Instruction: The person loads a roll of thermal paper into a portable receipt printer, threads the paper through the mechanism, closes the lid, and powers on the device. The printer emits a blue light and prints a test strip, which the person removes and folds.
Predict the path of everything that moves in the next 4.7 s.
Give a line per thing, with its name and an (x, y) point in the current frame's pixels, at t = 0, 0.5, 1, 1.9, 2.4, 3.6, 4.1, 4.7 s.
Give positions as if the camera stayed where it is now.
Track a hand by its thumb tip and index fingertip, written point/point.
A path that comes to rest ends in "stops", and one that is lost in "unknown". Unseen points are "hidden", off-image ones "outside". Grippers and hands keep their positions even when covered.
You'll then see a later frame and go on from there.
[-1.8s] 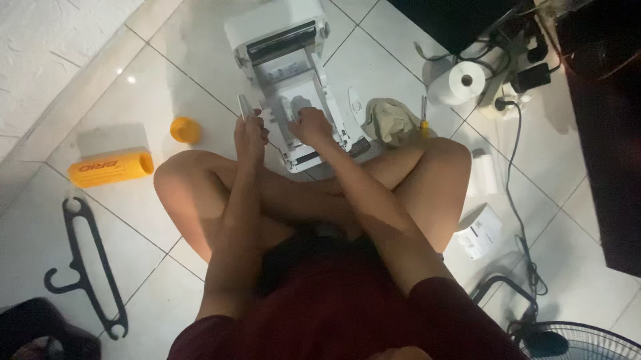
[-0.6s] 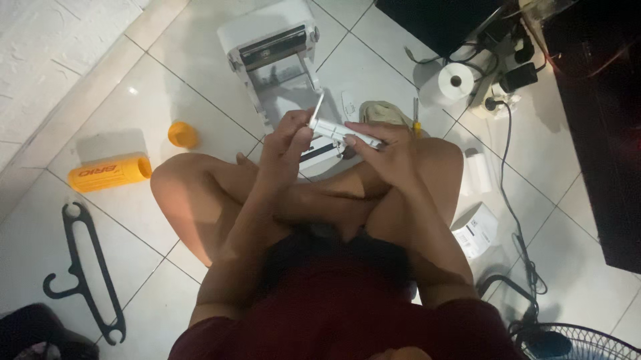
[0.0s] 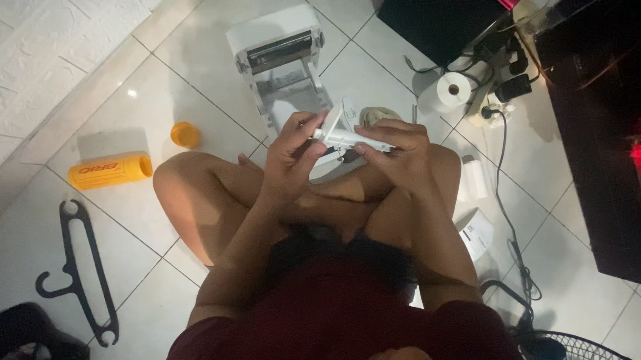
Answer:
large white thermal paper roll: (448, 92) (448, 92) (448, 92) (448, 92) (448, 92) (439, 92) (443, 91) (427, 99)
white plastic roll spindle: (354, 139) (354, 141) (351, 138) (344, 119) (346, 116) (319, 119) (355, 111) (340, 112)
white plastic roll guide plate: (330, 121) (333, 128) (330, 123) (305, 117) (308, 113) (283, 110) (324, 104) (302, 108)
left hand: (325, 145)/(325, 114) (329, 151)/(329, 116) (326, 149)/(324, 115) (301, 123)/(300, 109) (296, 120)/(302, 109) (295, 121)/(294, 112) (334, 110)/(332, 102) (313, 120)/(309, 105)
right hand: (355, 147)/(357, 128) (357, 149)/(359, 129) (355, 147)/(357, 126) (355, 116)/(359, 109) (357, 119)/(362, 109) (418, 109)/(453, 77) (421, 110)/(456, 75) (410, 118)/(444, 73)

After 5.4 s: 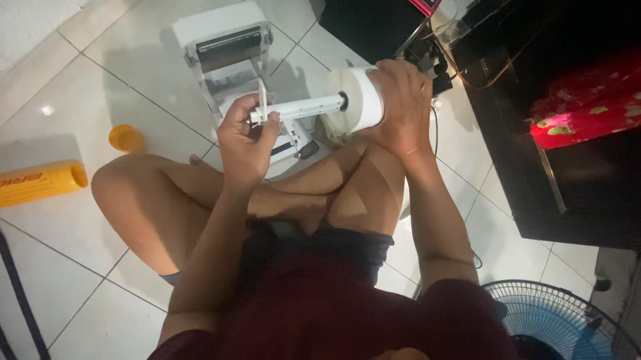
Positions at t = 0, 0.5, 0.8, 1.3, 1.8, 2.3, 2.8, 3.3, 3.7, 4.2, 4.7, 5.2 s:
large white thermal paper roll: (363, 100) (358, 100) (358, 100) (352, 101) (328, 105) (317, 106) (284, 102) (249, 103) (243, 102) (237, 84) (213, 78) (221, 77)
white plastic roll spindle: (299, 108) (294, 108) (293, 108) (295, 109) (292, 111) (279, 113) (252, 112) (228, 115) (220, 112) (233, 93) (246, 74) (257, 70)
white plastic roll guide plate: (262, 104) (258, 101) (256, 101) (261, 99) (286, 107) (283, 107) (253, 106) (229, 110) (222, 109) hidden hidden hidden
white plastic roll guide plate: (306, 100) (306, 100) (306, 100) (306, 100) (306, 100) (306, 100) (306, 100) (306, 100) (306, 100) (306, 100) (306, 100) (310, 77)
left hand: (275, 115)/(269, 98) (270, 113)/(266, 97) (268, 113)/(264, 94) (272, 112)/(264, 93) (298, 125)/(288, 85) (280, 119)/(273, 81) (244, 141)/(218, 93) (217, 128)/(211, 120) (255, 138)/(202, 75) (249, 116)/(212, 65) (227, 115)/(184, 73) (234, 115)/(193, 67)
right hand: (352, 129)/(368, 70) (356, 137)/(360, 75) (354, 135)/(358, 76) (349, 140)/(351, 77) (335, 142)/(328, 81) (317, 141)/(311, 79) (293, 136)/(280, 81) (262, 128)/(243, 88) (255, 127)/(238, 84) (252, 113)/(233, 69) (322, 75)/(323, 71) (309, 79)/(312, 79)

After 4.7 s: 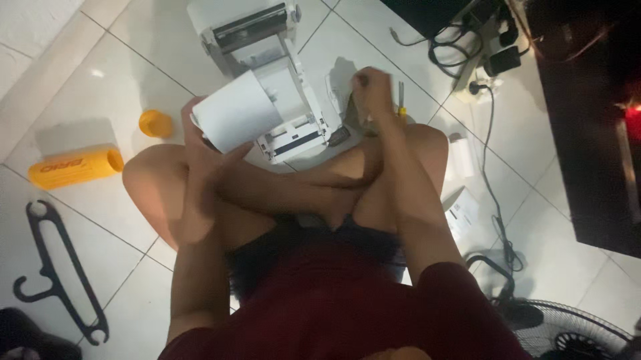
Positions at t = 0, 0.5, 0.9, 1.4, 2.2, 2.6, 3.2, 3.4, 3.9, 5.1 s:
large white thermal paper roll: (236, 111) (244, 112) (250, 117) (279, 118) (282, 128) (262, 132) (269, 136) (269, 136) (265, 137) (275, 132)
white plastic roll spindle: (272, 98) (283, 95) (268, 113) (246, 138) (240, 144) (309, 122) (317, 128) (314, 127) (314, 128) (234, 147)
white plastic roll guide plate: hidden hidden hidden (247, 131) (241, 136) hidden hidden hidden hidden (238, 141)
white plastic roll guide plate: (342, 99) (343, 82) (367, 89) (362, 103) (351, 109) (345, 109) (327, 118) (319, 126) (310, 129) (314, 118)
left hand: (251, 142)/(207, 99) (258, 145)/(217, 95) (262, 149)/(221, 101) (290, 147)/(241, 100) (287, 162)/(249, 108) (267, 166)/(235, 108) (272, 170)/(240, 112) (272, 173)/(239, 113) (269, 172)/(239, 114) (280, 164)/(241, 107)
right hand: (357, 82)/(359, 76) (343, 84)/(346, 84) (383, 77)/(358, 72) (374, 87)/(352, 94) (362, 96)/(340, 91) (355, 102)/(341, 89) (330, 123)/(316, 100) (318, 138)/(308, 109) (318, 134)/(313, 118) (309, 152)/(322, 86)

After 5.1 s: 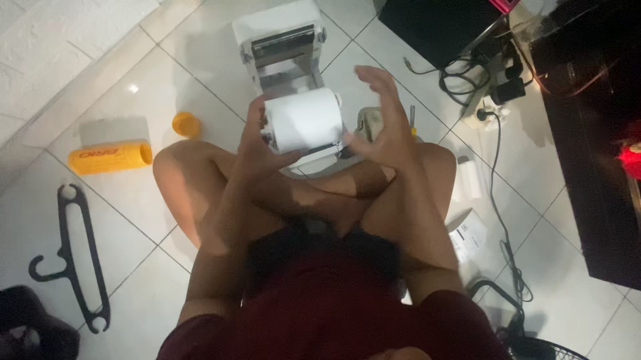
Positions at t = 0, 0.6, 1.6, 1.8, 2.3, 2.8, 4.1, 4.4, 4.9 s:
large white thermal paper roll: (303, 120) (297, 119) (291, 101) (288, 103) (284, 104) (283, 110) (283, 101) stops
white plastic roll spindle: (265, 131) (271, 130) (268, 113) (266, 112) (263, 114) hidden hidden hidden hidden
white plastic roll guide plate: (269, 126) (274, 124) (271, 107) (269, 109) (266, 110) hidden hidden hidden hidden
left hand: (306, 151)/(275, 95) (309, 144)/(280, 99) (262, 130)/(252, 117) (258, 121)/(256, 116) (280, 124)/(277, 131) (284, 137)/(266, 132) (290, 142)/(271, 124) (291, 140)/(271, 123) (276, 133)/(261, 119)
right hand: (336, 136)/(353, 74) (300, 124)/(285, 94) (297, 117)/(279, 81) (288, 118)/(276, 85) (283, 122)/(277, 87) (293, 115)/(276, 91) (278, 117)/(274, 86) (278, 122)/(275, 86) (283, 124)/(280, 89)

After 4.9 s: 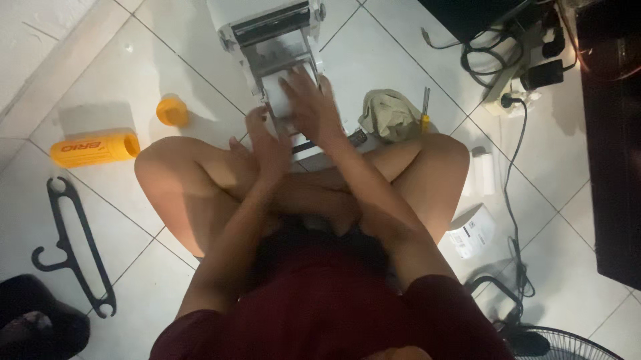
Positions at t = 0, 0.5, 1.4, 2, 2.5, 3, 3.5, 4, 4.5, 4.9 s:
white thermal printer: (284, 68) (284, 68) (279, 70) (286, 70) (300, 52) (327, 30) (324, 21) stops
large white thermal paper roll: (290, 90) (287, 91) (286, 91) (292, 91) (303, 77) (326, 52) (324, 41) (322, 49) stops
left hand: (281, 123)/(266, 107) (259, 107)/(255, 93) (261, 104)/(257, 93) (273, 130)/(261, 132) (285, 112)/(271, 121) (299, 82)/(285, 83) (297, 97)/(281, 74) (296, 93)/(286, 72) (303, 89)/(291, 52) (300, 88)/(306, 51)
right hand: (289, 113)/(286, 77) (318, 88)/(314, 77) (314, 88)/(311, 75) (321, 99)/(335, 82) (334, 101)/(340, 104) (352, 80)/(358, 79) (338, 99)/(357, 76) (335, 77)/(354, 62) (325, 75)/(338, 24) (321, 57)/(331, 27)

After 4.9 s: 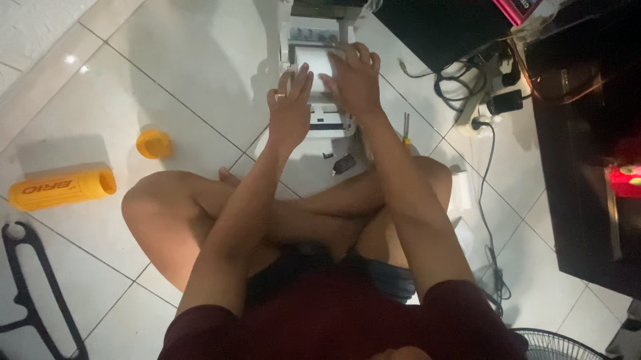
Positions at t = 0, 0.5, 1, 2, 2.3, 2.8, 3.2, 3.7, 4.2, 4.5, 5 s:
small strip of tape: hidden hidden hidden hidden hidden hidden hidden hidden (348, 83) (377, 105) (358, 146)
right hand: (322, 79)/(331, 51) (323, 71)/(320, 61) (319, 65)/(323, 63) (324, 68)/(323, 65) (324, 68)/(324, 65) (331, 78)/(326, 68) (331, 80)/(326, 71) (334, 86)/(326, 79) (352, 95)/(351, 93) (382, 93)/(381, 96) (367, 144)/(369, 140)

